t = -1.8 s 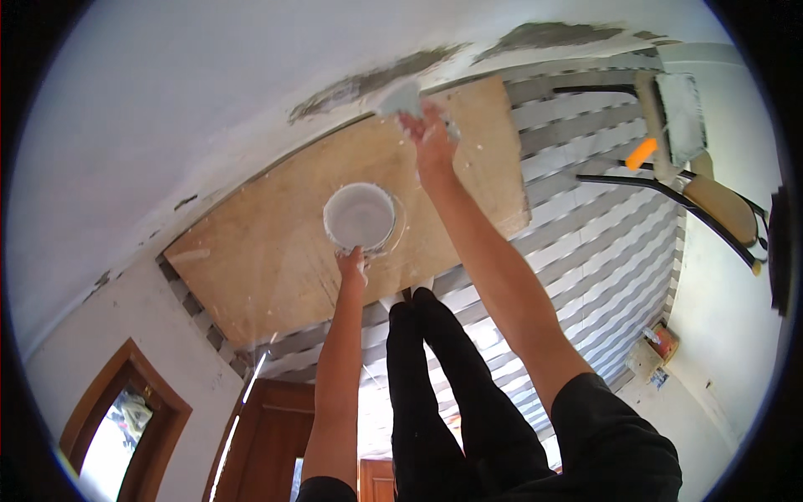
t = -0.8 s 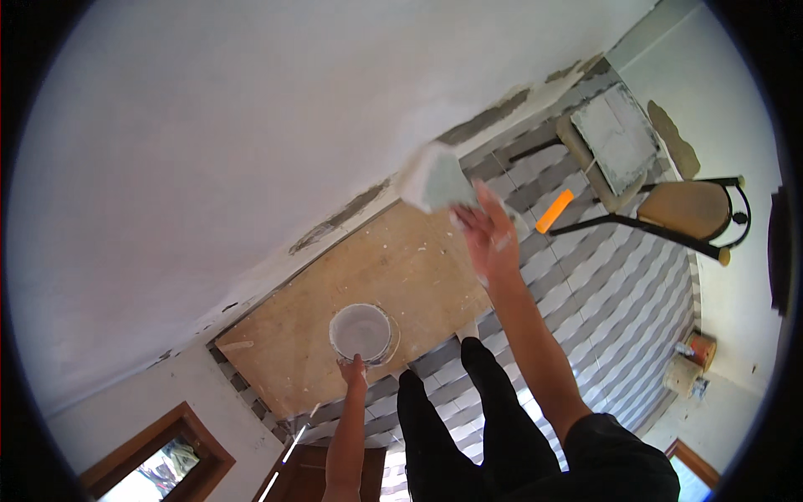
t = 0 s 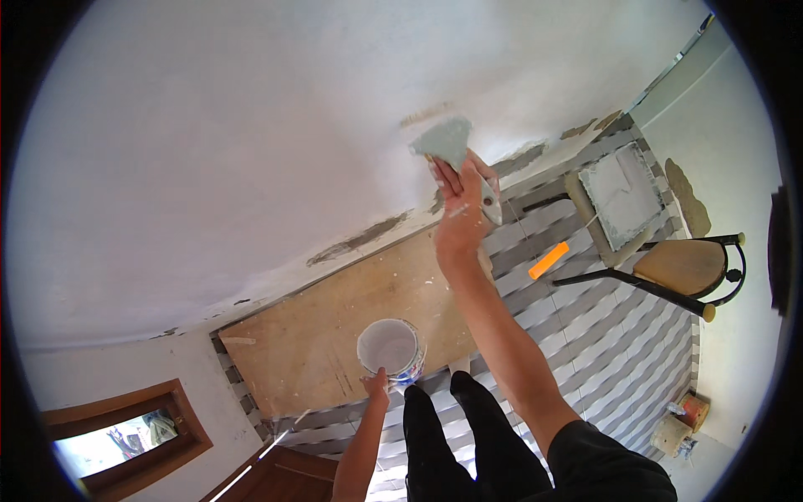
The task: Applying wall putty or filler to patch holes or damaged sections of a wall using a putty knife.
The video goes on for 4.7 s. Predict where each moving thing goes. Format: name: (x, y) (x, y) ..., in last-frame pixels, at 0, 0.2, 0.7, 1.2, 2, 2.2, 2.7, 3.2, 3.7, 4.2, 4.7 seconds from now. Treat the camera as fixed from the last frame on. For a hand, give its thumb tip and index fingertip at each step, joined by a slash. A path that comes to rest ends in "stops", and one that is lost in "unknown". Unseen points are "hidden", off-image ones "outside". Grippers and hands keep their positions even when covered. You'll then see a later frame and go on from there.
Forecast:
white paint bucket: (389, 350) (381, 351) (321, 364) (306, 347) (385, 344) (373, 346) (436, 318) (463, 360) (425, 415) (370, 399) (180, 444)
wide pale green paintbrush: (447, 143) (449, 119) outside (435, 335) (554, 385) (543, 364) (612, 253) (606, 424) (423, 393) (400, 465) hidden
left hand: (383, 369)/(371, 373) (374, 370)/(365, 370) (307, 384)/(298, 379) (285, 363)/(269, 349) (366, 370)/(354, 361) (356, 369)/(334, 362) (415, 351)/(398, 351) (432, 400)/(390, 384) (394, 448)/(358, 438) (348, 438)/(323, 418) (147, 459)/(148, 440)
right hand: (477, 165)/(474, 154) (483, 132)/(477, 123) outside (481, 349)/(470, 336) (597, 399)/(587, 383) (567, 373)/(558, 349) (652, 260)/(619, 246) (667, 386)/(644, 375) (417, 403)/(425, 384) (474, 454)/(447, 427) unknown

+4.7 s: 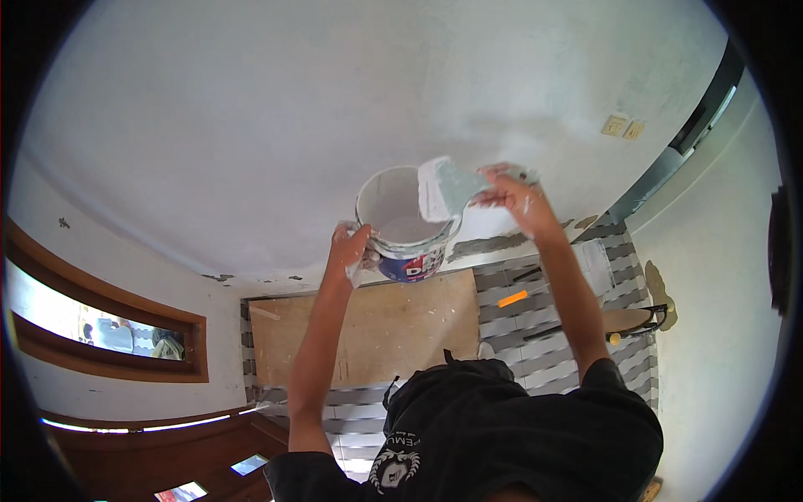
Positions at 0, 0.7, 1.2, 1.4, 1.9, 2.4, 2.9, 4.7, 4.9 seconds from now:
white paint bucket: (405, 218) (398, 223) (390, 245) (385, 247) (381, 251) (370, 259) (371, 259) (366, 265) (365, 268)
wide pale green paintbrush: (459, 188) outside (434, 112) (438, 74) (443, 91) (447, 107) hidden (417, 31) (420, 89)
left hand: (370, 228)/(362, 230) (365, 235)/(356, 235) (361, 254)/(350, 254) (359, 255)/(347, 255) (354, 261)/(346, 261) (347, 269)/(337, 269) (345, 268)/(337, 269) (340, 276)/(332, 276) (338, 277)/(331, 278)
right hand: (495, 176)/(484, 173) (438, 5)/outside (451, 142)/(438, 120) (455, 83)/(444, 72) outside (469, 130)/(449, 113) outside (427, 62)/(413, 48) (434, 115)/(421, 97)

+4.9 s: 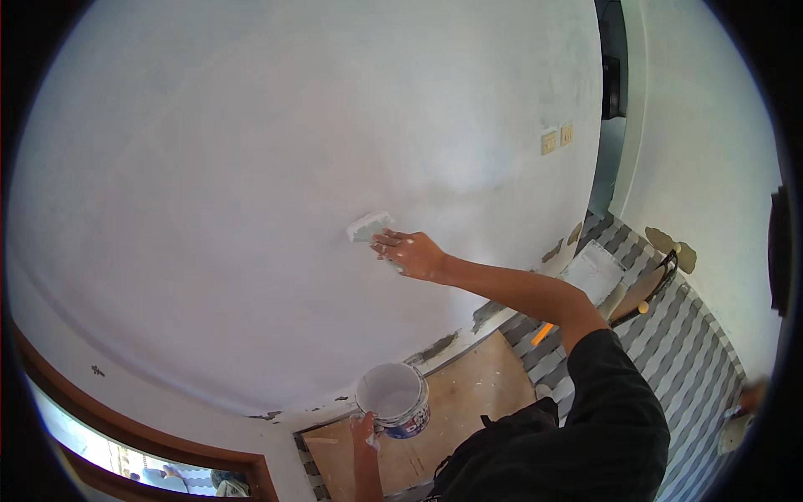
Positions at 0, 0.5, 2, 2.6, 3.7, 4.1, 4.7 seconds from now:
white paint bucket: (393, 397) (398, 389) (395, 393) (395, 393) (393, 399) (384, 424) (359, 442)
wide pale green paintbrush: (373, 232) outside (353, 87) (334, 67) (352, 101) (427, 246) (382, 196)
left hand: (372, 414)/(366, 415) (376, 408)/(369, 407) (377, 415)/(369, 415) (375, 415)/(367, 415) (375, 420)/(369, 421) (367, 447)/(360, 449) (344, 468)/(340, 470)
right hand: (396, 253)/(376, 241) (373, 27)/(342, 7) (390, 104)/(353, 87) (362, 90)/(329, 72) (387, 133)/(361, 123) (445, 270)/(430, 263) (404, 226)/(387, 221)

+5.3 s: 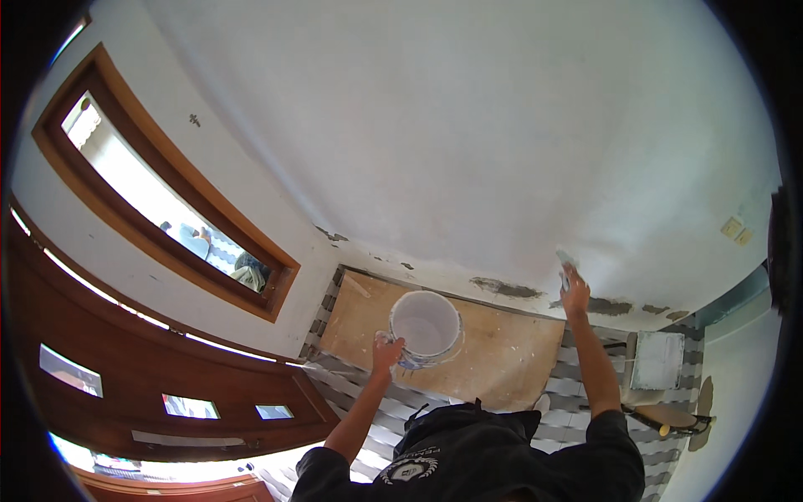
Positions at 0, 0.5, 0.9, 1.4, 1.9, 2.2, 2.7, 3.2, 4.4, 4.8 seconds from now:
white paint bucket: (424, 328) (475, 329) (536, 337) (582, 338) (578, 349) (588, 334) (631, 302) (632, 290) (542, 320) (525, 314)
wide pale green paintbrush: (566, 262) (562, 331) (591, 354) (602, 345) (597, 340) (594, 338) (673, 302) (694, 275) (709, 205) (706, 213)
left hand: (404, 341)/(395, 338) (455, 332)/(444, 322) (518, 330)/(506, 308) (559, 335)/(553, 318) (563, 342)/(551, 330) (571, 334)/(558, 324) (606, 302)/(599, 295) (609, 289)/(602, 283) (517, 325)/(508, 319) (498, 319)/(490, 313)
right hand: (565, 284)/(565, 268) (587, 337)/(582, 334) (619, 363)/(612, 356) (609, 345)/(608, 340) (555, 342)/(559, 336) (596, 331)/(592, 330) (691, 311)/(685, 302) (708, 294)/(702, 284) (719, 204)/(717, 208) unknown

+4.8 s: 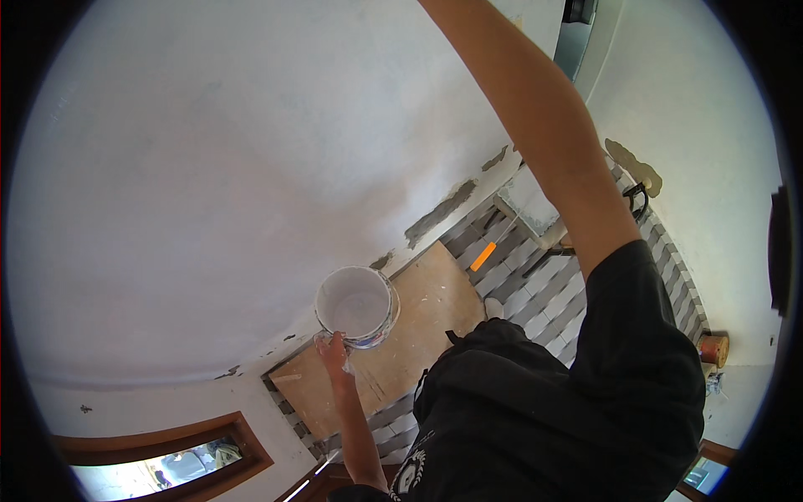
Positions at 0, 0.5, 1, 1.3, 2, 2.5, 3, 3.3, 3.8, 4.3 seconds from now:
white paint bucket: (355, 305) (357, 307) (354, 315) (357, 313) (343, 322) (342, 328) (344, 322) (336, 335) (327, 346) (332, 349)
wide pale green paintbrush: (407, 62) (412, 75) (417, 89) (431, 129) (413, 106) (397, 87) (394, 97) (343, 21) outside outside
left hand: (338, 332)/(330, 333) (339, 335)/(328, 335) (337, 343)/(322, 340) (338, 340)/(330, 340) (327, 352)/(318, 352) (326, 356)/(318, 358) (326, 353)/(319, 350) (320, 362)/(311, 361) (316, 375)/(306, 374) (320, 376)/(313, 378)
right hand: outside outside (434, 97)/(438, 98) (439, 124)/(441, 125) outside (416, 101)/(418, 103) (403, 85)/(410, 88) outside unknown

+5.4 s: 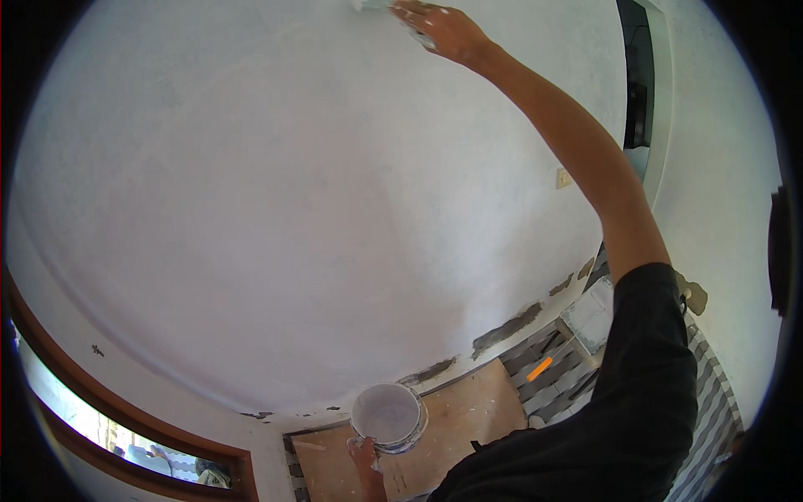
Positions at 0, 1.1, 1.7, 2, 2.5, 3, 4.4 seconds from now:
white paint bucket: (388, 417) (378, 427) (385, 435) (411, 433) (479, 409) (489, 407) (409, 392)
wide pale green paintbrush: (378, 5) (384, 11) (453, 229) (482, 365) (506, 407) (475, 407) (456, 267)
left hand: (369, 437)/(361, 437) (361, 451)/(354, 452) (364, 456)/(355, 454) (394, 447)/(381, 443) (457, 422)/(448, 419) (462, 418)/(448, 415) (391, 409)/(383, 409)
right hand: (431, 37)/(399, 13) (415, 52)/(395, 21) (465, 262)/(461, 238) (505, 357)/(498, 356) (515, 397)/(511, 400) (471, 419)/(471, 411) (465, 262)/(466, 263)

